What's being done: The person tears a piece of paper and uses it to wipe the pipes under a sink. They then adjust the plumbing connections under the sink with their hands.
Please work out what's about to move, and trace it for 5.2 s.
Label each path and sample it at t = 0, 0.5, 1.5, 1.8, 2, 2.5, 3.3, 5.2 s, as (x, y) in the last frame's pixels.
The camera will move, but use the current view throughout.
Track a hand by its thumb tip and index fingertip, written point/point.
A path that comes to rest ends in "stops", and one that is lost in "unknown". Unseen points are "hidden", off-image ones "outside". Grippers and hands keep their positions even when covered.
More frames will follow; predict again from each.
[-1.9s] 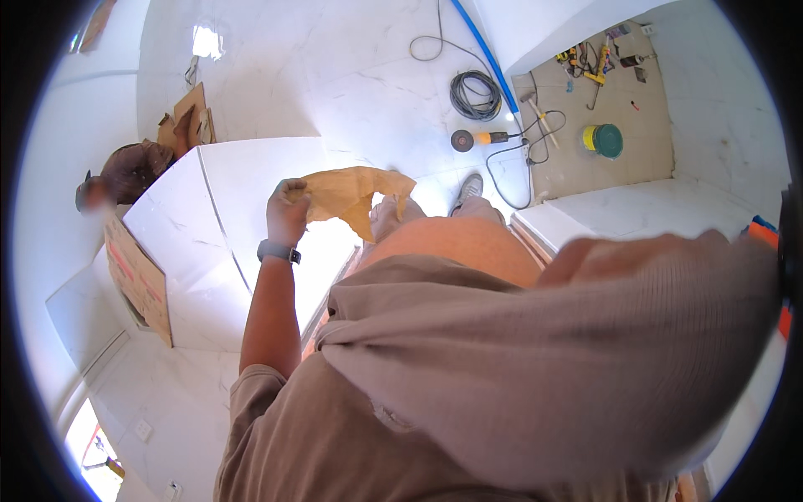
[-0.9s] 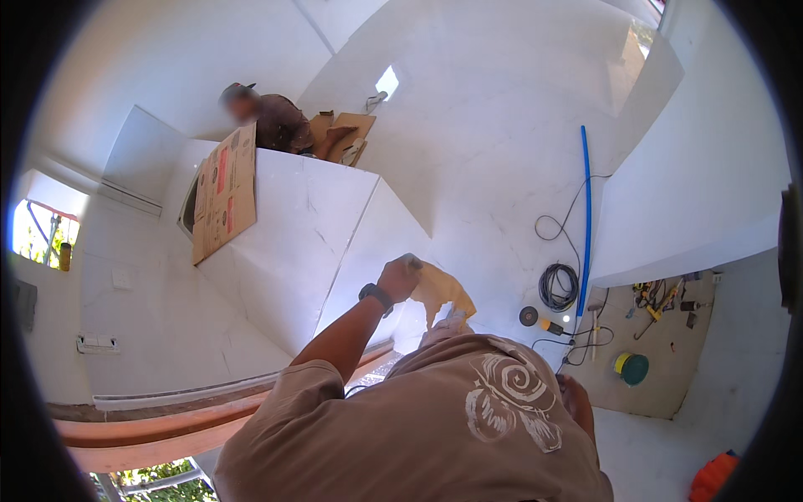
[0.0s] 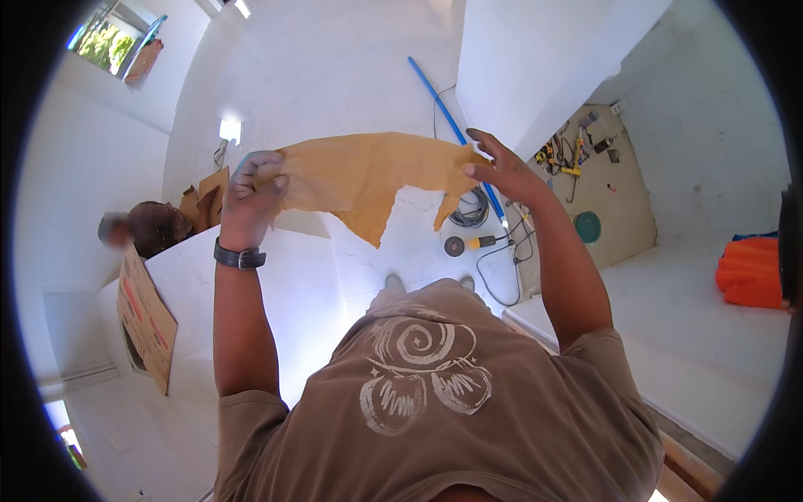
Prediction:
torn brown paper: (370, 173) (371, 263) (489, 174) (555, 178) (597, 179) (628, 148) (602, 128) (573, 128)
left hand: (283, 182)/(281, 161) (303, 252)/(301, 236) (410, 158)/(409, 155) (503, 160)/(505, 159) (572, 160)/(572, 159) (608, 127)/(604, 126) (577, 127)/(572, 127) (566, 119)/(562, 117)
right hand: (466, 171)/(469, 142) (443, 261)/(443, 258) (568, 188)/(566, 183) (605, 198)/(603, 195) (624, 202)/(623, 200) (654, 181)/(652, 181) (621, 116)/(619, 118) (585, 130)/(580, 124)

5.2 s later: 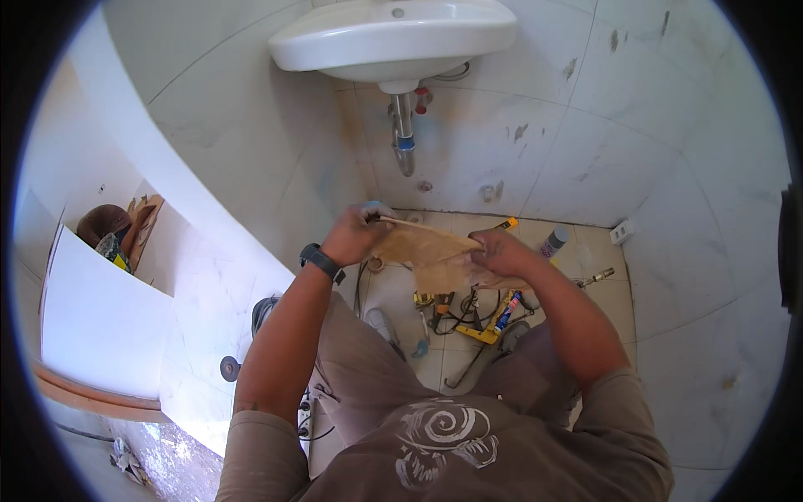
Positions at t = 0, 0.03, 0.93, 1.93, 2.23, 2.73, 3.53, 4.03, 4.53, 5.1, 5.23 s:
torn brown paper: (429, 251) (430, 248) (450, 226) (433, 231) (408, 218) (435, 240) (415, 246) (462, 254) (423, 278) (484, 257) (477, 239)
left hand: (393, 225)/(392, 220) (392, 219)/(390, 213) (424, 236)/(425, 235) (412, 218)/(413, 221) (410, 211)/(420, 214) (418, 216)/(426, 212) (431, 214)/(428, 216) (473, 264)/(467, 247) (459, 222)/(463, 236) (476, 265)/(471, 253) (471, 248)/(465, 247)
right hand: (471, 259)/(469, 246) (472, 253)/(470, 239) (462, 222)/(463, 218) (455, 244)/(454, 223) (449, 263)/(434, 225) (443, 245)/(444, 221) (451, 238)/(446, 206) (481, 261)/(479, 246) (472, 234)/(461, 207) (489, 274)/(496, 272) (488, 257)/(489, 229)

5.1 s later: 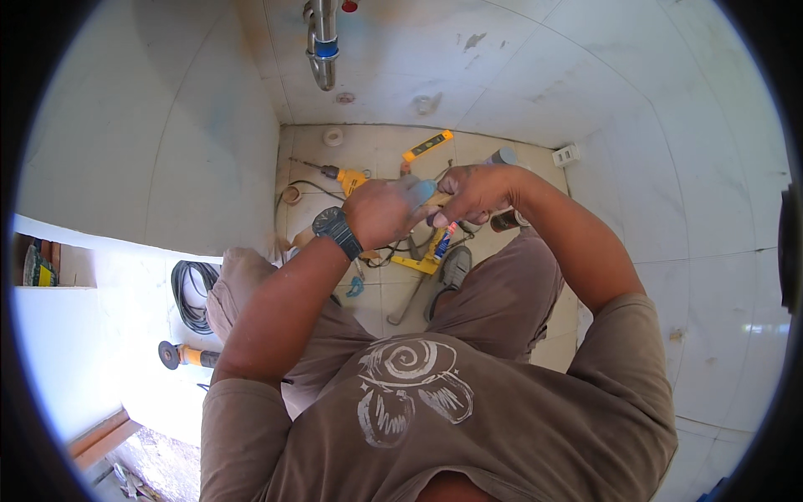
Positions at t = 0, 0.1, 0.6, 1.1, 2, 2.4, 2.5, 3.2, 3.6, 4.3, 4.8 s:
torn brown paper: (433, 201) (423, 178) (409, 186) (409, 187) (413, 200) (424, 217) (430, 214) (417, 218) (420, 207) (412, 189) (420, 218)
left hand: (423, 210)/(415, 194) (416, 190)/(407, 186) (407, 210)/(401, 198) (418, 200)/(410, 203) (420, 213)/(418, 218) (410, 225)/(398, 215) (417, 220)/(401, 209) (409, 225)/(402, 214) (420, 219)/(412, 216) (413, 205)/(406, 200) (408, 224)/(397, 210)
right hand: (442, 225)/(448, 217) (437, 200)/(437, 163) (435, 199)/(436, 179) (435, 190)/(422, 165) (430, 197)/(419, 176) (437, 228)/(443, 220) (439, 229)/(443, 226) (430, 230)/(438, 227) (426, 207)/(415, 182) (427, 191)/(424, 160) (430, 229)/(437, 222)

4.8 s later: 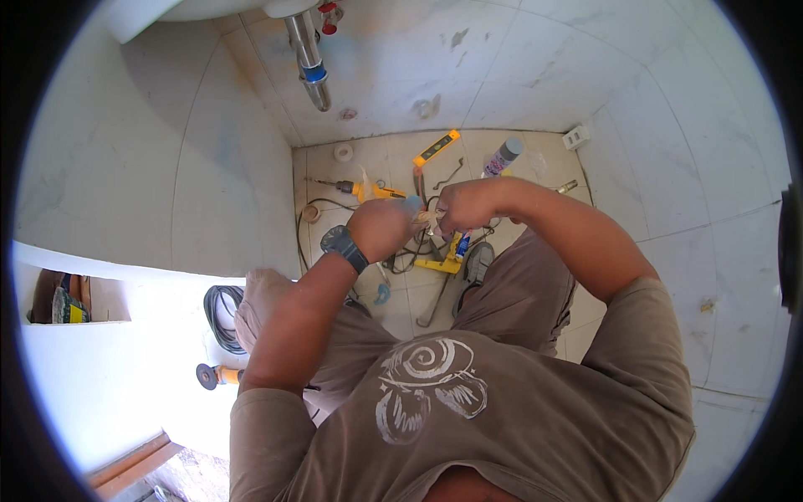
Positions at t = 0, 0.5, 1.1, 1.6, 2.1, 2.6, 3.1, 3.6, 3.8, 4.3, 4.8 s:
torn brown paper: (429, 218) (456, 186) (436, 195) (422, 184) (358, 197) (375, 224) (468, 166) (426, 200) (428, 193) (417, 221) (424, 198)
left hand: (418, 226)/(407, 213) (423, 218)/(414, 220) (423, 206)/(416, 204) (400, 181)/(396, 178) (323, 150)/(334, 156) (318, 144)/(333, 143) (401, 214)/(402, 208) (401, 214)/(398, 208) (379, 210)/(376, 200) (331, 217)/(339, 194) (350, 214)/(344, 184)
right hand: (440, 228)/(447, 220) (441, 205)/(421, 187) (432, 205)/(433, 182) (426, 189)/(437, 190) (364, 194)/(369, 187) (353, 197)/(348, 207) (401, 218)/(400, 205) (445, 212)/(457, 205) (461, 204)/(471, 195) (457, 246)/(470, 253) (450, 205)/(436, 242)

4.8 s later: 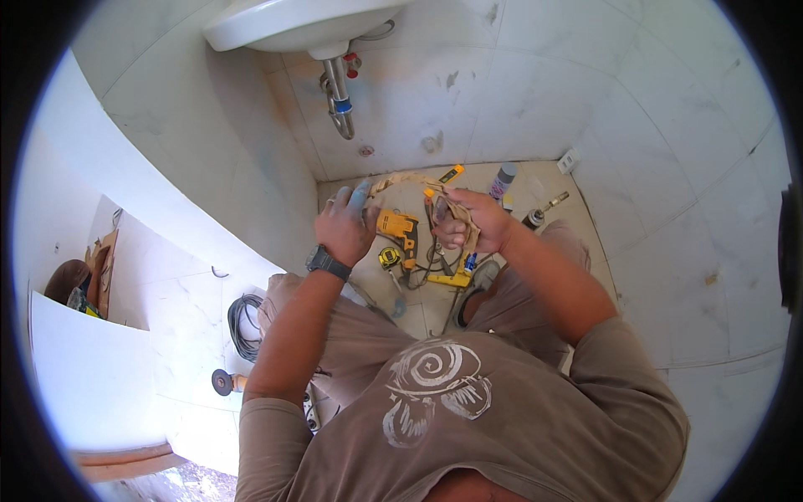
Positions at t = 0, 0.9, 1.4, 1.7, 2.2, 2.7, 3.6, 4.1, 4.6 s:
torn brown paper: (427, 186) (346, 145) (333, 143) (336, 139) (344, 140) (348, 134) (346, 133) (350, 133) (338, 140)
left hand: (371, 204)/(367, 181) (301, 139)/(308, 157) (330, 112)/(324, 105) (338, 109)/(334, 102) (340, 108)/(333, 96) (341, 102)/(334, 90) (343, 101)/(331, 91) (343, 101)/(331, 92) (325, 112)/(317, 105)
right hand: (446, 187)/(437, 214) (363, 146)/(356, 171) (377, 100)/(373, 105) (359, 85)/(356, 90) (358, 81)/(353, 88) (362, 90)/(359, 92) (353, 96)/(352, 86) (360, 96)/(359, 90) (367, 101)/(369, 93)

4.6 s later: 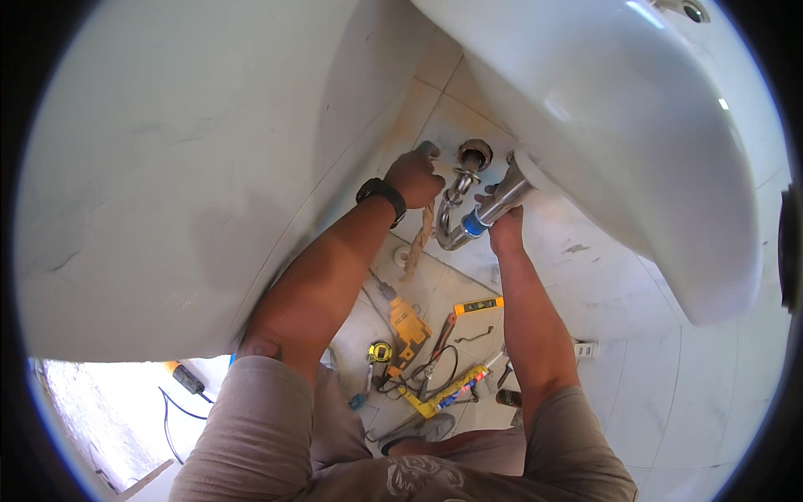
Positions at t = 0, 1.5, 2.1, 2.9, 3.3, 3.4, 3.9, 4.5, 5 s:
torn brown paper: (427, 223) (459, 332) (452, 343) (446, 347) (375, 296) (377, 291) (377, 246) (444, 145) (463, 140)
left hand: (439, 180)/(434, 158) (415, 328)/(410, 330) (409, 337)/(413, 340) (436, 357)/(431, 332) (366, 287)/(361, 274) (368, 280)/(368, 265) (375, 264)/(374, 254) (424, 159)/(423, 146) (447, 163)/(449, 160)
right hand: (487, 199)/(494, 189) (478, 357)/(476, 342) (458, 361)/(451, 347) (480, 355)/(482, 336) (440, 357)/(440, 348) (440, 343)/(438, 337) (435, 307)/(433, 297) (474, 228)/(468, 224) (484, 195)/(487, 188)

